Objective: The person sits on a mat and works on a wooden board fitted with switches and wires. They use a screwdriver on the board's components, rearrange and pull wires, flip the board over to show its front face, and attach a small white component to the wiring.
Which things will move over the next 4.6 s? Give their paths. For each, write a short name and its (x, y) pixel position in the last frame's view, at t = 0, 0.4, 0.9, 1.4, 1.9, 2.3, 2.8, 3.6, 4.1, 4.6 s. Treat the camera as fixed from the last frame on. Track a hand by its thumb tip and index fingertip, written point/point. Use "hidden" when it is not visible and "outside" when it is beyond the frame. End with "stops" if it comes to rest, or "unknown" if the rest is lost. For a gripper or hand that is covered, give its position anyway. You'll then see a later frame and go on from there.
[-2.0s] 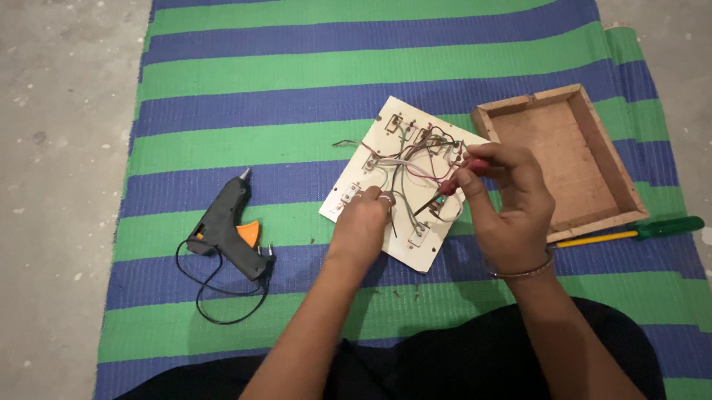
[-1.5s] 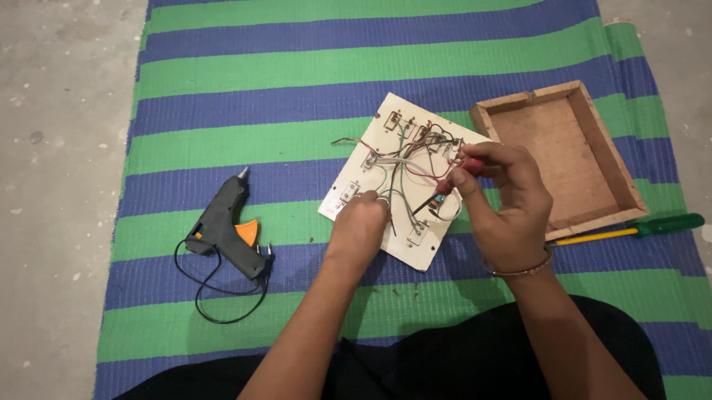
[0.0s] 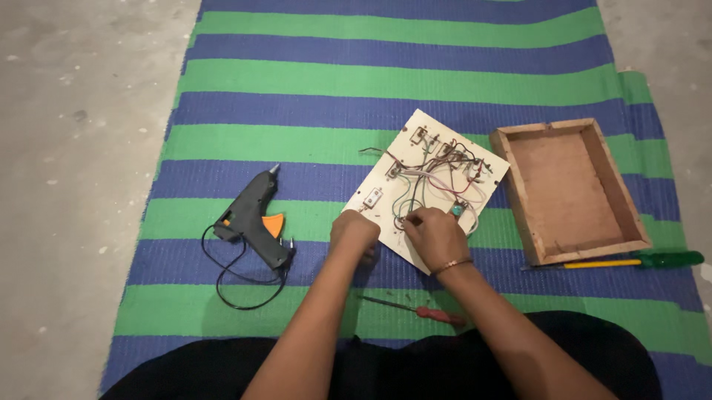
switchboard panel with switches and wires: (424, 190) (426, 192) (424, 180) (428, 173) (470, 162) (493, 167) (492, 166) (495, 165) (493, 165) (489, 164)
left hand: (366, 233)/(369, 239) (376, 225)/(382, 223) (387, 181)/(384, 185) (390, 178)/(382, 162) (362, 196)/(348, 179) (371, 221)/(361, 206) (380, 229)/(374, 211) (388, 233)/(382, 213) stops
right hand: (405, 223)/(410, 221) (404, 212)/(412, 210) (453, 206)/(462, 193) (487, 191)/(492, 182) (556, 158)/(560, 154) (596, 164)/(585, 166) (604, 166)/(584, 165) (614, 166)/(590, 162) (609, 165)/(588, 163) (608, 163)/(590, 157)

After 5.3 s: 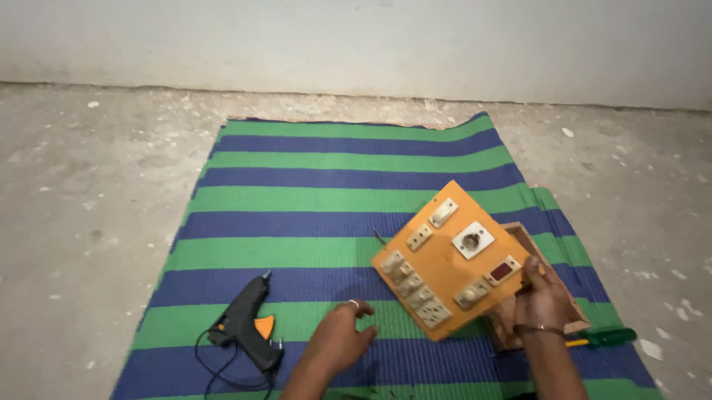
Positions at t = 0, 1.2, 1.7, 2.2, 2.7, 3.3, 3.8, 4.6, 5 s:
switchboard panel with switches and wires: (451, 260) (403, 300) (403, 302) (402, 299) (411, 294) stops
left hand: (375, 329)/(369, 310) (359, 299)/(366, 306) (355, 312)/(353, 305) (359, 309)/(353, 299) (327, 285)/(305, 273) (334, 290)/(315, 279) (318, 317)/(315, 304) (340, 344)/(337, 325) (339, 343)/(335, 328)
right hand: (537, 257)/(528, 251) (382, 366)/(369, 339) (380, 359)/(380, 319) (380, 350)/(384, 331) (390, 346)/(387, 331) (388, 346)/(384, 330) (403, 340)/(412, 330) (383, 383)/(386, 369) (380, 381)/(384, 369)

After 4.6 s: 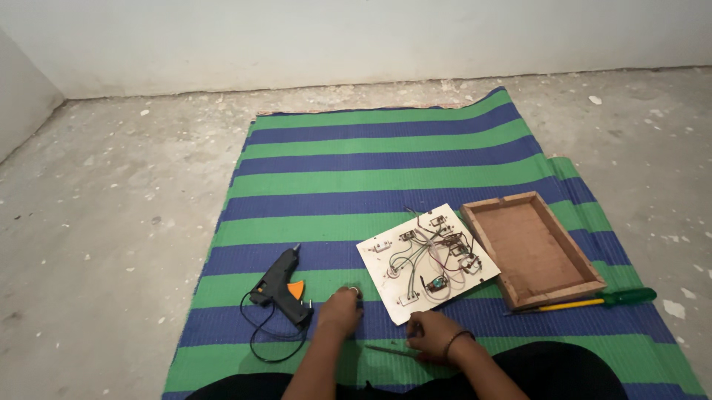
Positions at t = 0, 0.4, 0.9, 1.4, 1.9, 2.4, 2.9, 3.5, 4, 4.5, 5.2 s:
switchboard panel with switches and wires: (426, 261) (426, 261) (426, 261) (426, 261) (425, 262) (398, 266) (395, 258) stops
left hand: (365, 310)/(362, 294) (365, 309)/(360, 297) (359, 298)/(362, 297) (359, 291)/(361, 289) (346, 255)/(339, 246) (334, 254)/(328, 244) (349, 269)/(344, 262) (395, 297)/(391, 282) (393, 292)/(385, 279) (385, 285)/(379, 277) (392, 282)/(385, 273)
right hand: (407, 345)/(410, 334) (404, 344)/(408, 334) (402, 344)/(407, 333) (405, 330)/(412, 321) (445, 278)/(436, 276) (439, 259)/(429, 266) (456, 248)/(458, 238) (403, 286)/(399, 282) (401, 294)/(396, 288) (421, 295)/(418, 296) (421, 295)/(419, 279)

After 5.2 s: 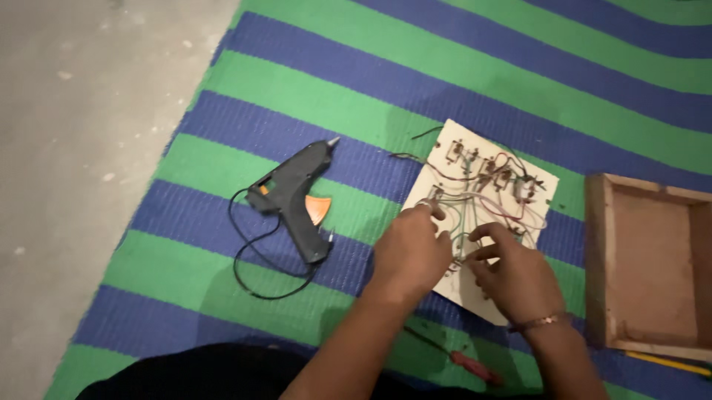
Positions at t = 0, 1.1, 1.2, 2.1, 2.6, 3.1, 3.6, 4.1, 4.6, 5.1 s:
left hand: (443, 235)/(437, 216) (443, 236)/(434, 219) (443, 238)/(435, 219) (372, 203)/(360, 191) (412, 236)/(402, 227) (435, 238)/(428, 232) (435, 232)/(427, 228) (435, 238)/(423, 230) stops
right hand: (469, 260)/(475, 239) (471, 262)/(471, 259) (472, 263)/(471, 259) (457, 256)/(452, 251) (479, 269)/(479, 261) (480, 272)/(480, 261) (479, 268)/(478, 259) (476, 270)/(476, 260) (473, 268)/(478, 261) (480, 268)/(481, 259)

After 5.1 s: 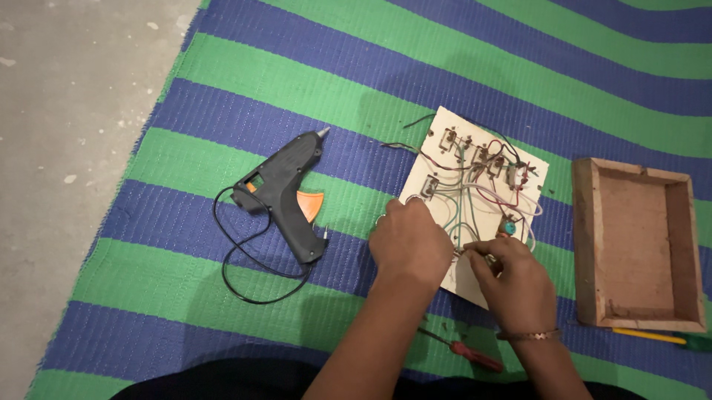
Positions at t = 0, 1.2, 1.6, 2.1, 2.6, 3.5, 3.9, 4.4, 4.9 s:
left hand: (430, 230)/(418, 221) (435, 234)/(420, 221) (431, 231)/(418, 220) (434, 232)/(419, 219) (426, 225)/(414, 215) (425, 223)/(412, 216) (425, 222)/(410, 213) (451, 259)/(449, 247) (440, 247)/(438, 245)
right hand: (472, 256)/(473, 247) (470, 255)/(477, 253) (471, 255)/(473, 247) (471, 255)/(474, 249) (463, 254)/(474, 251) (459, 257)/(470, 260) (463, 260)/(472, 256) (458, 262)/(466, 255) (457, 258)/(464, 247)

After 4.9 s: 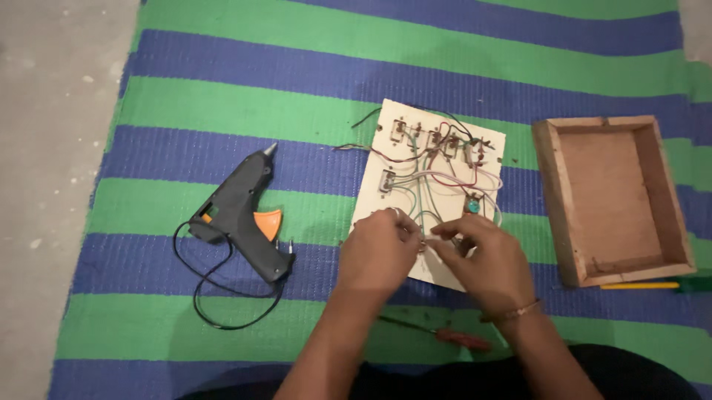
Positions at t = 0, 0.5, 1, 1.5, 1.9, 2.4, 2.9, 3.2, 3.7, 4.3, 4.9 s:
left hand: (415, 237)/(414, 235) (398, 242)/(397, 241) (395, 241)/(394, 238) (384, 245)/(386, 242) (388, 245)/(383, 242) (396, 242)/(391, 241) (390, 239)/(391, 238) (398, 244)/(393, 239) (395, 240)/(391, 239) (397, 244)/(388, 243) (399, 247)/(388, 242)
right hand: (434, 244)/(440, 232) (446, 233)/(451, 220) (441, 231)/(443, 222) (435, 231)/(443, 224) (423, 236)/(436, 227) (427, 237)/(429, 227) (415, 237)/(413, 224) (415, 235)/(415, 223) (416, 232)/(416, 221) stops

